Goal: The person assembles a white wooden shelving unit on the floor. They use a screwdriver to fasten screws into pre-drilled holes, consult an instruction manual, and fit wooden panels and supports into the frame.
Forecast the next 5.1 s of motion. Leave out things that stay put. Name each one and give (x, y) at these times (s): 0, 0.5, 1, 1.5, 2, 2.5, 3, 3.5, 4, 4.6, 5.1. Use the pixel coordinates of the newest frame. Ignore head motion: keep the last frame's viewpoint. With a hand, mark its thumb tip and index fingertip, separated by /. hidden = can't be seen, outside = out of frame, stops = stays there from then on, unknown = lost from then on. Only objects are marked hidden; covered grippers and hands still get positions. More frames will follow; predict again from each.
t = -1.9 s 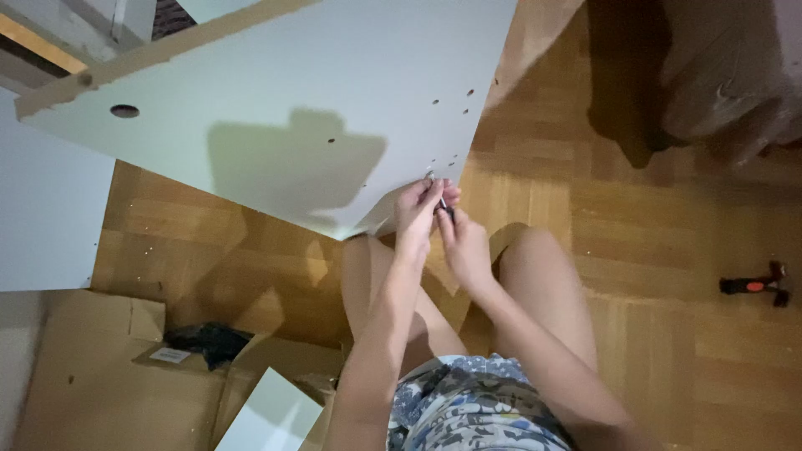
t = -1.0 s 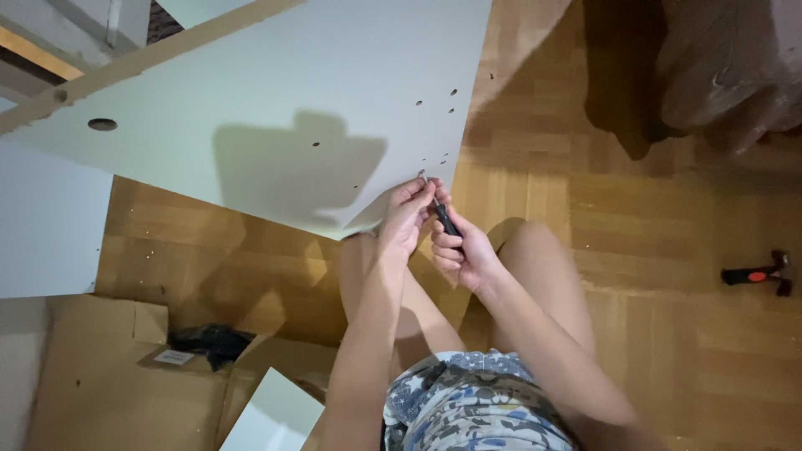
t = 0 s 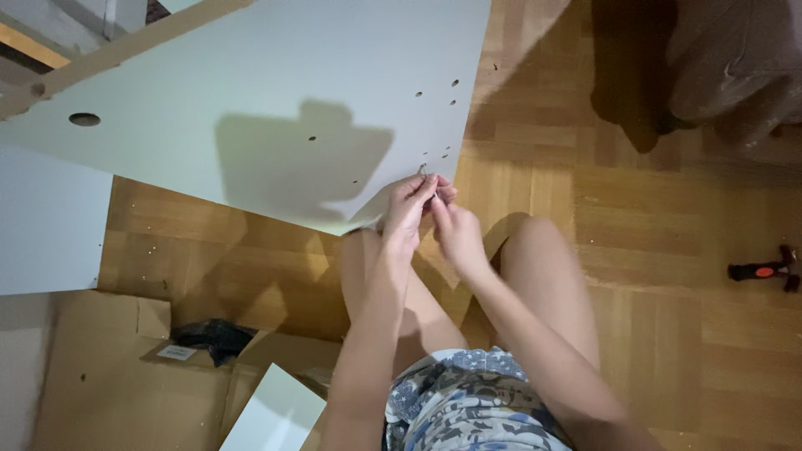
black-handled screwdriver: (437, 200) (439, 196) (428, 197) (424, 201) (424, 199) (427, 198) (435, 199) (429, 194) (428, 193) (450, 184) (453, 184)
left hand: (435, 178)/(444, 183) (433, 169)/(440, 173) (416, 172)/(432, 175) (415, 174)/(427, 183) (421, 169)/(429, 179) (425, 167)/(433, 183) (425, 170)/(433, 176) (423, 166)/(433, 175) (421, 160)/(432, 167) (438, 167)/(453, 161) (438, 165)/(456, 160)
right hand: (435, 201)/(433, 222) (431, 202)/(447, 212) (439, 187)/(442, 215) (416, 205)/(426, 221) (424, 191)/(431, 218) (434, 185)/(438, 213) (426, 202)/(443, 200) (428, 190)/(431, 218) (434, 179)/(435, 208) (446, 190)/(460, 200) (448, 190)/(465, 196)

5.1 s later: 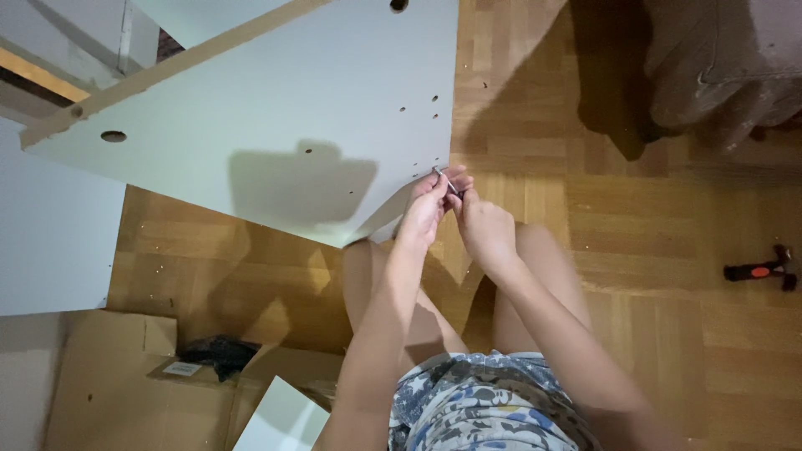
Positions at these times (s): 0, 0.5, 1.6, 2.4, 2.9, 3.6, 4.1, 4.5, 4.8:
black-handled screwdriver: (456, 193) (449, 193) (464, 221) (489, 145) (405, 155) (349, 163) (349, 197) (350, 227) (372, 241)
white wooden shelving unit: (291, 123) (291, 123) (291, 123) (291, 123) (291, 123) (311, 246) (327, 249) (334, 259) (335, 258)
left hand: (443, 175)/(461, 170) (441, 173)/(453, 170) (416, 202)/(423, 192) (445, 207)/(449, 196) (399, 235)/(392, 224) (359, 315)/(311, 351) (377, 329)/(375, 328) (353, 351)/(345, 350) (349, 361)/(346, 357)
right hand: (451, 198)/(468, 204) (449, 191)/(450, 216) (456, 225)/(471, 237) (485, 148)/(490, 170) (396, 164)/(409, 176) (350, 198)/(351, 170) (353, 219)/(357, 209) (354, 247)/(356, 240) (374, 258)/(381, 254)

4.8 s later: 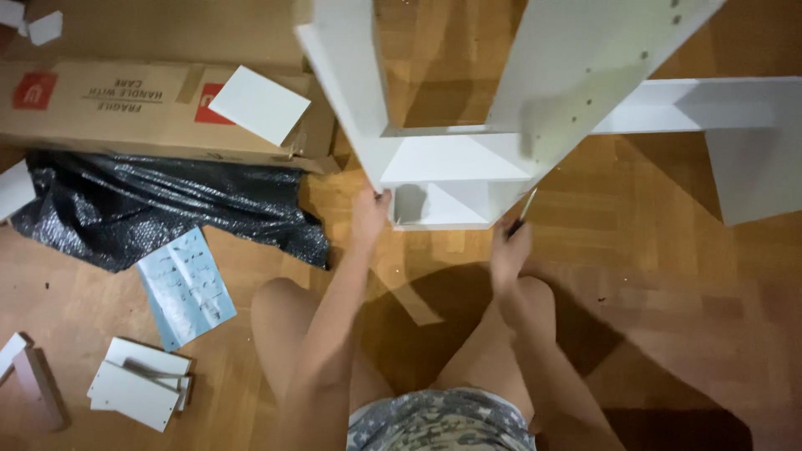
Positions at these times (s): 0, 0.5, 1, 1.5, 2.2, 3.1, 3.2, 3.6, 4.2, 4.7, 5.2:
black-handled screwdriver: (520, 219) (362, 281) (285, 304) (243, 299) (257, 293) (280, 284) (291, 288) (296, 282) (316, 271) (315, 327) (289, 342)
white wooden shelving unit: (457, 148) (509, 175) stops
blue instruction sheet: (186, 287) (186, 287) (186, 287) (185, 306) (190, 310) (221, 320) (231, 322) (228, 308) (243, 292) (229, 285) (224, 291)
left hand: (387, 192)/(388, 187) (247, 310)/(243, 300) (197, 371)/(195, 367) (185, 360)/(176, 362) (195, 354)/(183, 349) (190, 391)/(188, 378) (188, 390)/(189, 378) (181, 383)/(184, 373) (203, 366)/(205, 359) (180, 363)/(186, 349) (179, 367)/(184, 356)
right hand: (501, 221)/(505, 227) (352, 287)/(366, 295) (277, 313)/(288, 315) (239, 307)/(252, 313) (253, 301)/(264, 308) (262, 324)/(280, 305) (272, 325)/(290, 309) (272, 316)/(294, 302) (291, 301)/(311, 291) (320, 341)/(322, 333) (290, 359)/(294, 342)

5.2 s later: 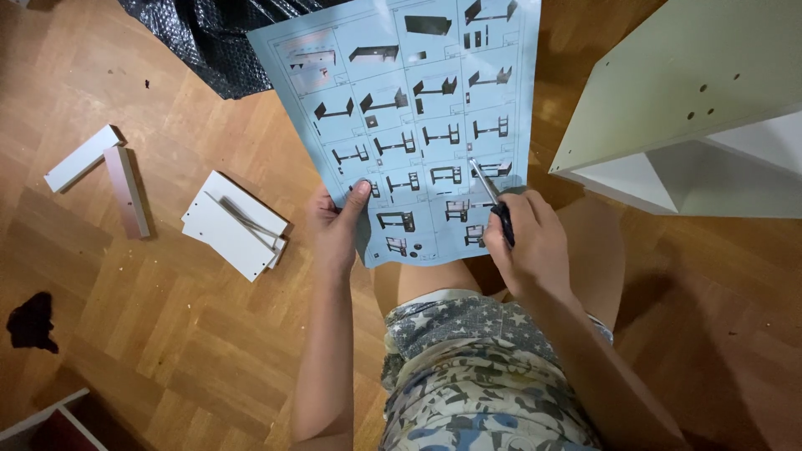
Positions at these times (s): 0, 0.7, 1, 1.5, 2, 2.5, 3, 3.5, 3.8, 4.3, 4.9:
black-handled screwdriver: (496, 203) (476, 202) (477, 200) (474, 200) (465, 203) (411, 215) (408, 212) (408, 209) (441, 201) (446, 205) (473, 205)
blue instruction sheet: (414, 125) (414, 130) (415, 129) (425, 128) (431, 126) (424, 128) (429, 130) (430, 128) (425, 128) (426, 130) (418, 128)
right hand: (492, 221)/(500, 205) (470, 218)/(477, 201) (474, 216)/(481, 198) (469, 216)/(476, 200) (459, 217)/(467, 201) (414, 232)/(418, 213) (410, 227)/(415, 210) (409, 222)/(413, 205) (439, 215)/(447, 196) (444, 216)/(452, 198) (466, 222)/(477, 200)

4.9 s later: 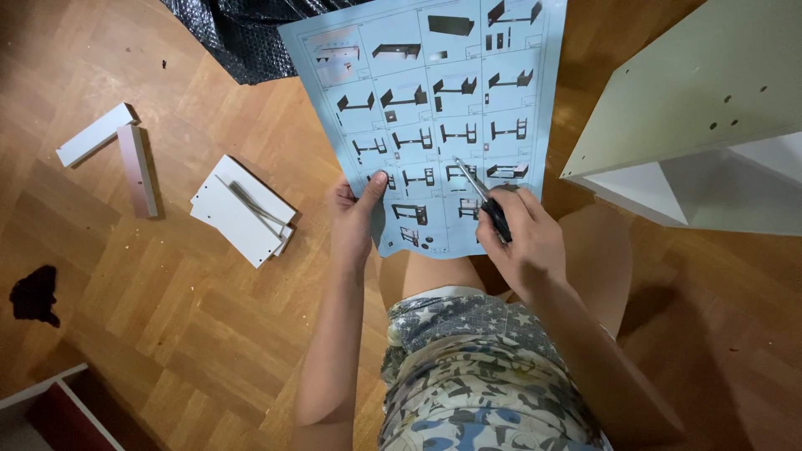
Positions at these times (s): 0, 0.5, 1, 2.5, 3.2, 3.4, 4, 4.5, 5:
black-handled screwdriver: (487, 200) (489, 198) (489, 199) (299, 153) (237, 124) stops
blue instruction sheet: (434, 121) (443, 122) (431, 126) (176, 168) (78, 110) (108, 118) (87, 111) stops
left hand: (382, 177)/(384, 170) (383, 176)/(387, 170) (381, 176)/(384, 170) (277, 206)/(275, 201) (222, 179)/(215, 183) (173, 171)/(157, 169) (166, 162)/(152, 161) (108, 154)/(137, 164) (134, 155)/(134, 160)
right hand: (479, 217)/(492, 195) (483, 216)/(494, 194) (480, 214)/(491, 195) (296, 159)/(303, 156) (239, 130)/(237, 121) (248, 152)/(243, 115) stops

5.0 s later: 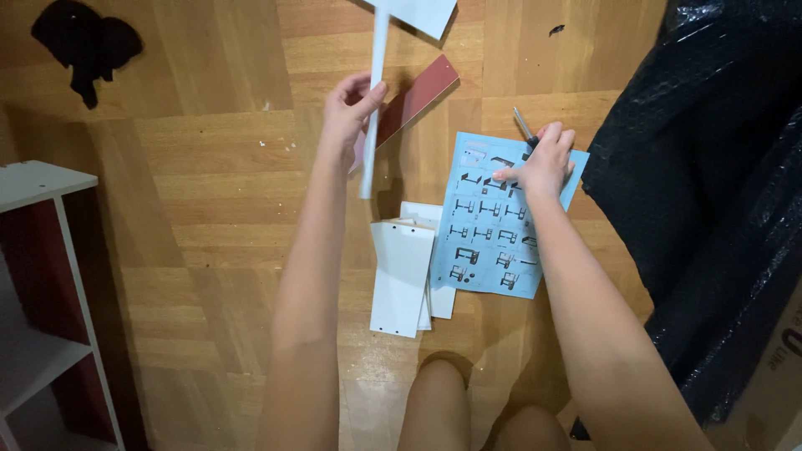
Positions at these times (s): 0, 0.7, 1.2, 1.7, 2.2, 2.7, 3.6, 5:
black-handled screwdriver: (531, 139) (533, 137) (536, 137) (536, 140) (536, 142) (538, 140) (627, 259) outside
red and white narrow plank: (375, 98) (355, 98) stops
red and white narrow plank: (403, 109) (398, 111) (434, 113) (436, 106) (421, 106) (421, 111) (458, 189) outside
left hand: (385, 86)/(371, 74) (421, 127)/(403, 82) (439, 95)/(433, 100) (440, 90)/(435, 96) (395, 119)/(391, 105) (393, 125)/(388, 110) (414, 197)/(422, 177) outside
right hand: (495, 177)/(543, 136) (496, 174)/(545, 133) (499, 175)/(547, 134) (497, 178)/(547, 137) (499, 182)/(546, 139) (501, 179)/(549, 136) (620, 235)/(579, 225) outside

